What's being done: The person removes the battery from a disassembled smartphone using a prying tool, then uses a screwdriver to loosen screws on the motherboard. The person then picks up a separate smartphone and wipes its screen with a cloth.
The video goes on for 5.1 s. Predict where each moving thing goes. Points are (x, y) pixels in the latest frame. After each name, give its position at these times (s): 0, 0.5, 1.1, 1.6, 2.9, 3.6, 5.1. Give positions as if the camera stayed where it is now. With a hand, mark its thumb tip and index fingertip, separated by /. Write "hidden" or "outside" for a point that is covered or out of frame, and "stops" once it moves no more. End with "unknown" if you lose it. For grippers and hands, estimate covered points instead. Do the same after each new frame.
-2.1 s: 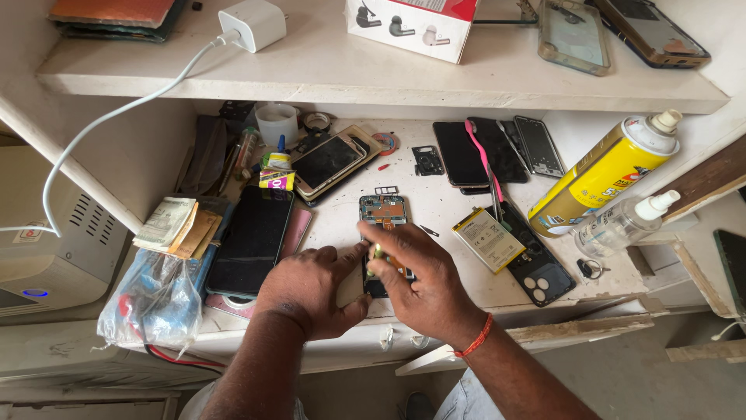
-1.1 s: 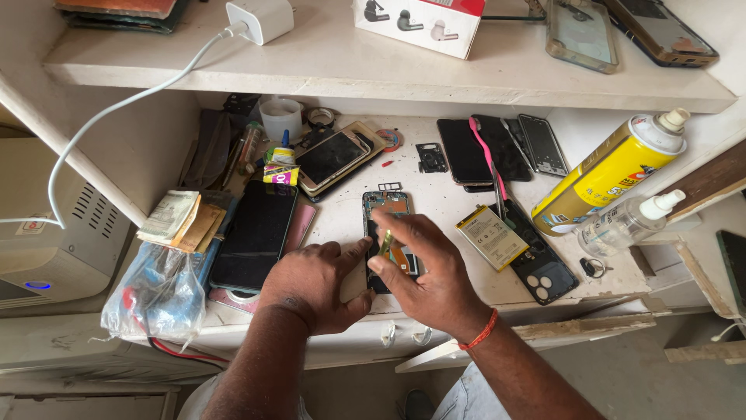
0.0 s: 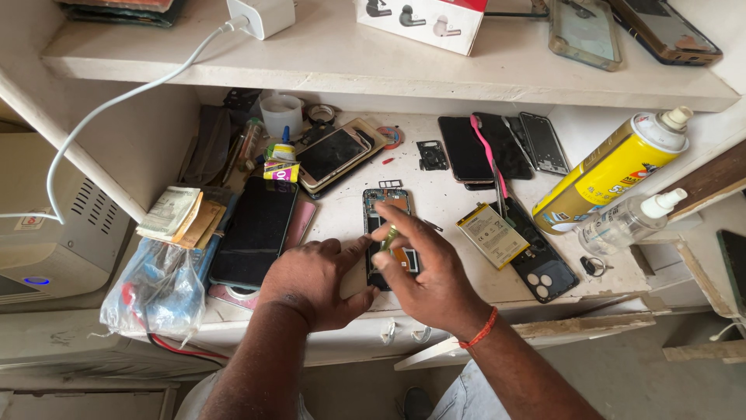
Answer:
green precision screwdriver: (386, 243) (392, 245) (411, 256) (410, 256) stops
right hand: (384, 256)/(381, 207) (393, 250)/(392, 203) (411, 262)/(410, 219) (410, 260)/(409, 218) (406, 261)/(403, 216) (411, 257)/(409, 215) (405, 261)/(407, 215)

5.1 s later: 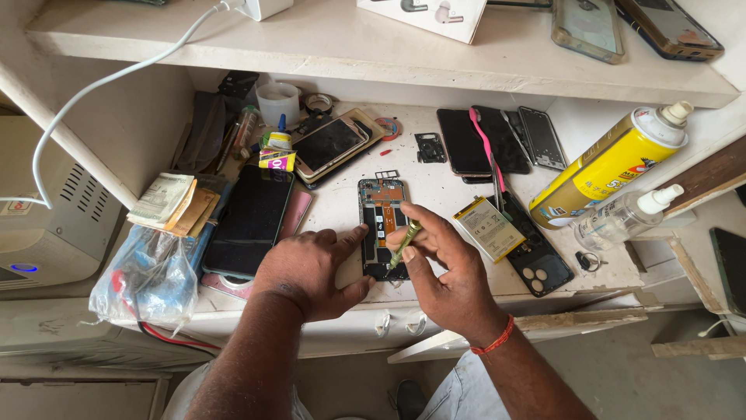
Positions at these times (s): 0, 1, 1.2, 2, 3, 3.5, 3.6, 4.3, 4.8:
green precision screwdriver: (404, 243) (407, 239) (410, 243) (415, 245) (429, 235) (415, 236) stops
right hand: (401, 254)/(404, 207) (401, 255)/(408, 208) (403, 257)/(406, 209) (407, 256)/(425, 208) (417, 249)/(437, 200) (404, 246)/(411, 205) (404, 247)/(409, 206) (413, 250)/(414, 200) (412, 243)/(413, 198)

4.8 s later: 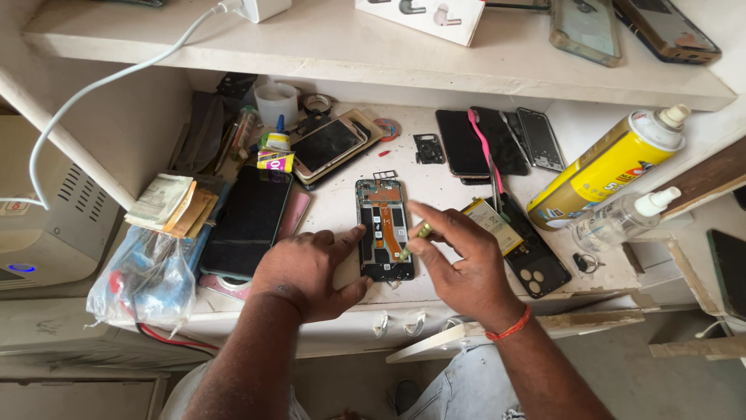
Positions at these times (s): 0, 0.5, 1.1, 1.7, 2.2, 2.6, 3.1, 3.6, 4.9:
right hand: (410, 245)/(411, 200) (411, 247)/(407, 200) (411, 247)/(412, 194) (413, 241)/(417, 187) (412, 237)/(417, 189) (418, 235)/(421, 187) (411, 240)/(414, 193) (409, 240)/(406, 195) (403, 246)/(412, 194)

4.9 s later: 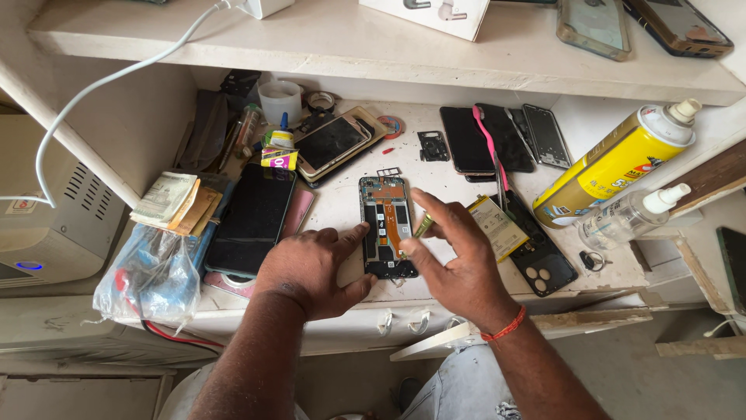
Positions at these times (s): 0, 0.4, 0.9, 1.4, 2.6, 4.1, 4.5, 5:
green precision screwdriver: (421, 229) (425, 230) (433, 231) (435, 236) (434, 242) stops
right hand: (408, 244)/(416, 192) (413, 242)/(421, 192) (426, 239)/(437, 189) (427, 244)/(432, 198) (423, 255)/(426, 213) (432, 250)/(435, 207) (428, 249)/(438, 209) (426, 254)/(438, 212)

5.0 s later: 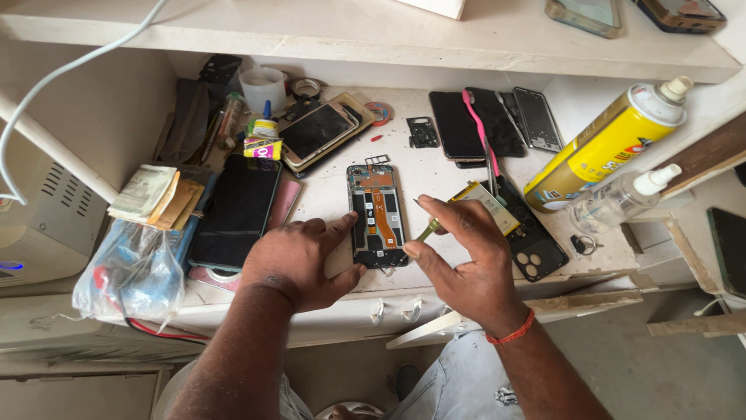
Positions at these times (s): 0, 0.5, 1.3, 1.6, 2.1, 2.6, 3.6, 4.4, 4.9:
green precision screwdriver: (425, 232) (427, 231) (426, 229) (427, 229) (427, 229) (428, 225) (427, 227) (449, 230) (424, 238)
right hand: (416, 242)/(427, 200) (416, 235)/(424, 196) (428, 237)/(435, 182) (424, 239)/(436, 185) (418, 240)/(430, 185) (416, 235)/(429, 179) (422, 238)/(433, 184) (444, 235)/(463, 203) (423, 248)/(425, 242)

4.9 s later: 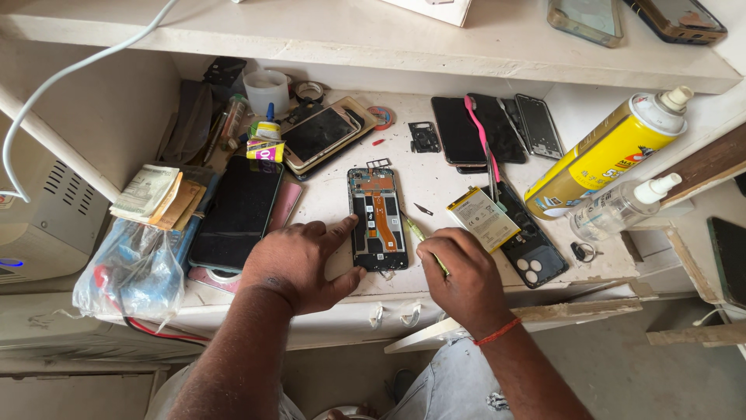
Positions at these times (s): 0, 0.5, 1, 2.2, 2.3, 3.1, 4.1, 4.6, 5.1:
green precision screwdriver: (424, 243) hidden hidden hidden hidden (421, 230) (439, 227) (431, 231) (415, 221)
left hand: (358, 277)/(352, 217) (358, 277)/(353, 217) (358, 278)/(355, 216) (360, 275)/(364, 244) (360, 275)/(363, 244) (361, 269)/(362, 237) stops
right hand: (423, 252)/(425, 247) (392, 278)/(394, 240) (388, 273)/(389, 253) (389, 271)/(398, 254) (389, 271)/(398, 254) (431, 251)/(440, 251) (440, 229)/(452, 205) (428, 230)/(439, 211) (413, 224)/(418, 186)

